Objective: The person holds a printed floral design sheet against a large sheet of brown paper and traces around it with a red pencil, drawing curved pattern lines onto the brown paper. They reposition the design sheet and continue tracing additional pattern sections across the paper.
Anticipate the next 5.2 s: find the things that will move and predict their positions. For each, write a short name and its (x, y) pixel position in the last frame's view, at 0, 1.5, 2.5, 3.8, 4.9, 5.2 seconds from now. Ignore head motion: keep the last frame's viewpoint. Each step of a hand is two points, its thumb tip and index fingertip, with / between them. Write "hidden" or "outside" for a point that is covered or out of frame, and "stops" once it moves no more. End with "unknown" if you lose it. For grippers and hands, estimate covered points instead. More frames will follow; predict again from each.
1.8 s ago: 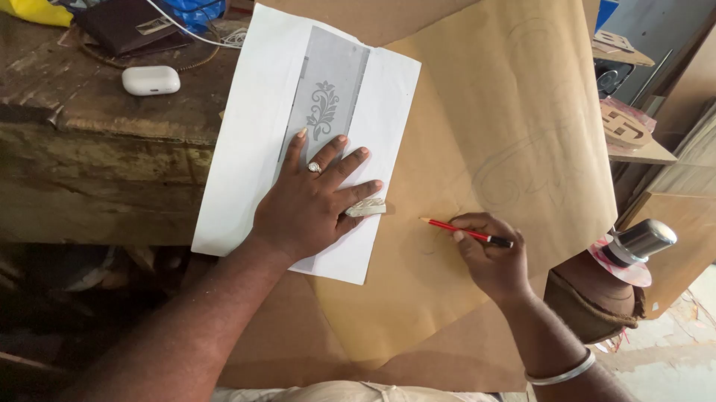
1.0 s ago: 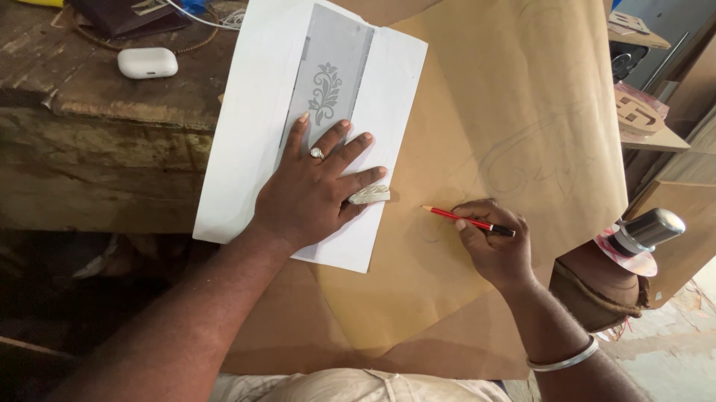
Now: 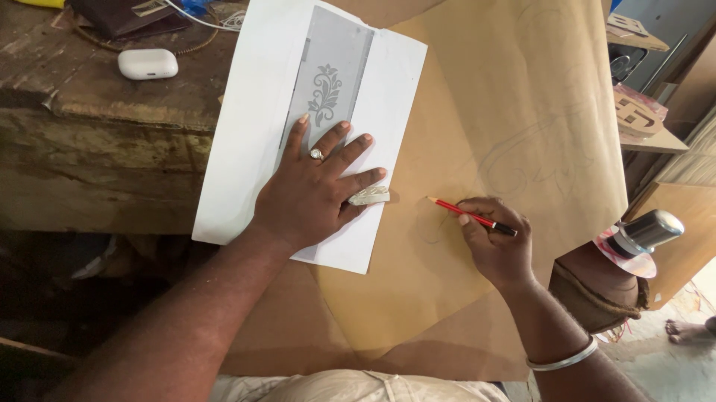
red pencil with black end: (471, 217) (487, 200) (492, 199) (499, 191) (508, 185) (508, 185)
right hand: (463, 215)/(463, 208) (478, 199)/(477, 192) (483, 198)/(482, 189) (490, 191)/(491, 183) (500, 184)/(500, 175) (498, 183)/(499, 176)

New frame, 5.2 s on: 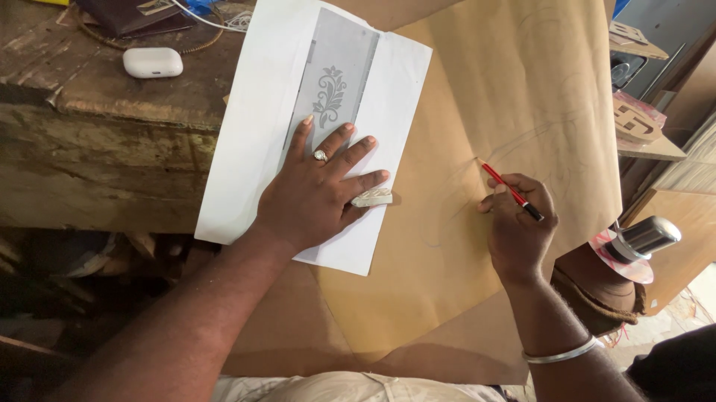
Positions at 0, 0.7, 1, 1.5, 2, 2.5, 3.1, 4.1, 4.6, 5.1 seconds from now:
red pencil with black end: (510, 189) (506, 191) (501, 194) (494, 197) (489, 202) (483, 206) (475, 214) (468, 225) (465, 230) (470, 234)
right hand: (501, 186)/(501, 179) (497, 188)/(497, 182) (495, 191)/(494, 185) (488, 196)/(484, 190) (483, 200)/(480, 195) (473, 206)/(472, 201) (467, 213)/(466, 208) (458, 225)/(459, 222) (457, 234)/(456, 227) (462, 237)/(461, 233)

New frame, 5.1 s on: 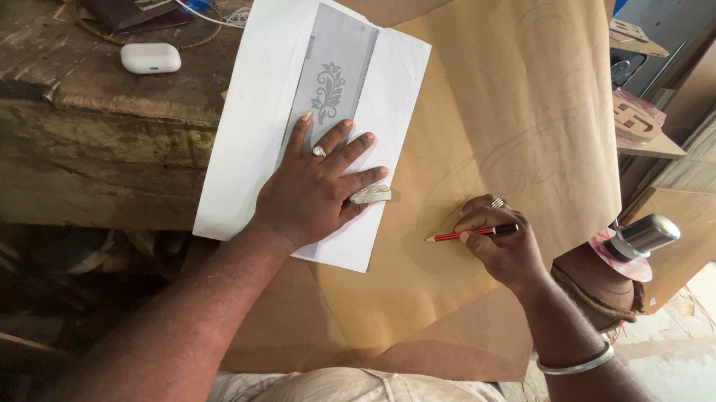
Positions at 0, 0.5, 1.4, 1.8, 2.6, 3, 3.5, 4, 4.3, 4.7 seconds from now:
red pencil with black end: (471, 233) (476, 242) (393, 191) (424, 193) (462, 228) (459, 227) (462, 219) (456, 238) (456, 235) (482, 190)
white eraser: (371, 194) (372, 195) (369, 195) (392, 197) (442, 239) (438, 239) (442, 229) (438, 244) (437, 243) (457, 197)
left hand: (373, 205)/(380, 175) (374, 204)/(381, 175) (384, 207)/(384, 170) (381, 214)/(384, 170) (378, 228)/(385, 170) stops
right hand: (463, 236)/(463, 232) (467, 244)/(463, 239) (385, 211)/(377, 196) (405, 215)/(404, 201) (441, 241)/(448, 230) (435, 239)/(442, 231) (435, 228)/(443, 224) (434, 248)/(439, 241) (432, 246)/(440, 239) (453, 197)/(465, 190)

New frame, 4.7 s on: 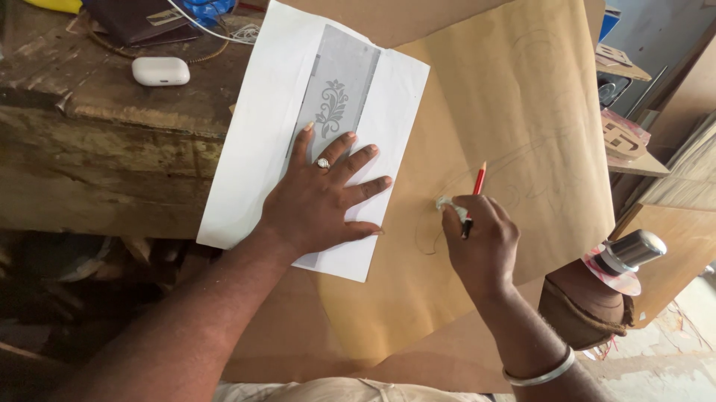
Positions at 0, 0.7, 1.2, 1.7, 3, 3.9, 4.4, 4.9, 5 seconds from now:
red pencil with black end: (474, 200) (487, 191) (508, 176) (510, 175) (436, 254) (393, 216) (439, 217) (468, 234) (481, 227)
white eraser: (451, 207) (463, 195) (482, 181) (484, 179) (413, 258) (369, 219) stops
left hand: (376, 234)/(384, 182) (376, 235)/(384, 183) (376, 237)/(384, 184) (376, 234)/(384, 184) (376, 234)/(383, 181) (368, 234)/(381, 196) stops
right hand: (446, 206)/(458, 200) (456, 196)/(470, 190) (476, 178)/(491, 179) (479, 175)/(494, 179) (412, 263)/(423, 256) (377, 235)/(379, 223) (422, 234)/(421, 219) (468, 232)/(464, 225) (472, 228)/(469, 221)

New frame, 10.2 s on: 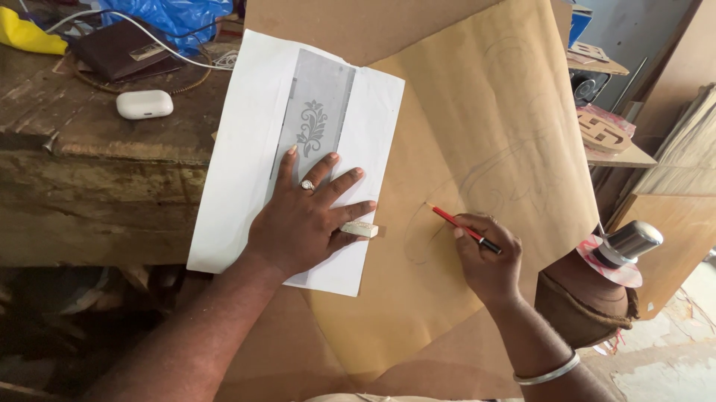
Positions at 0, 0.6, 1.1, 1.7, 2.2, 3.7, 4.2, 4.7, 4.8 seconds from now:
red pencil with black end: (463, 228) (480, 214) (475, 219) (486, 210) (484, 211) (495, 204) (499, 199) (492, 205) (494, 205)
right hand: (462, 226)/(462, 218) (475, 217)/(474, 209) (471, 219)/(473, 211) (479, 213)/(480, 206) (481, 213)/(480, 206) (493, 205)/(492, 198) (494, 201)/(493, 193) (489, 207)/(487, 200) (488, 206)/(487, 199)

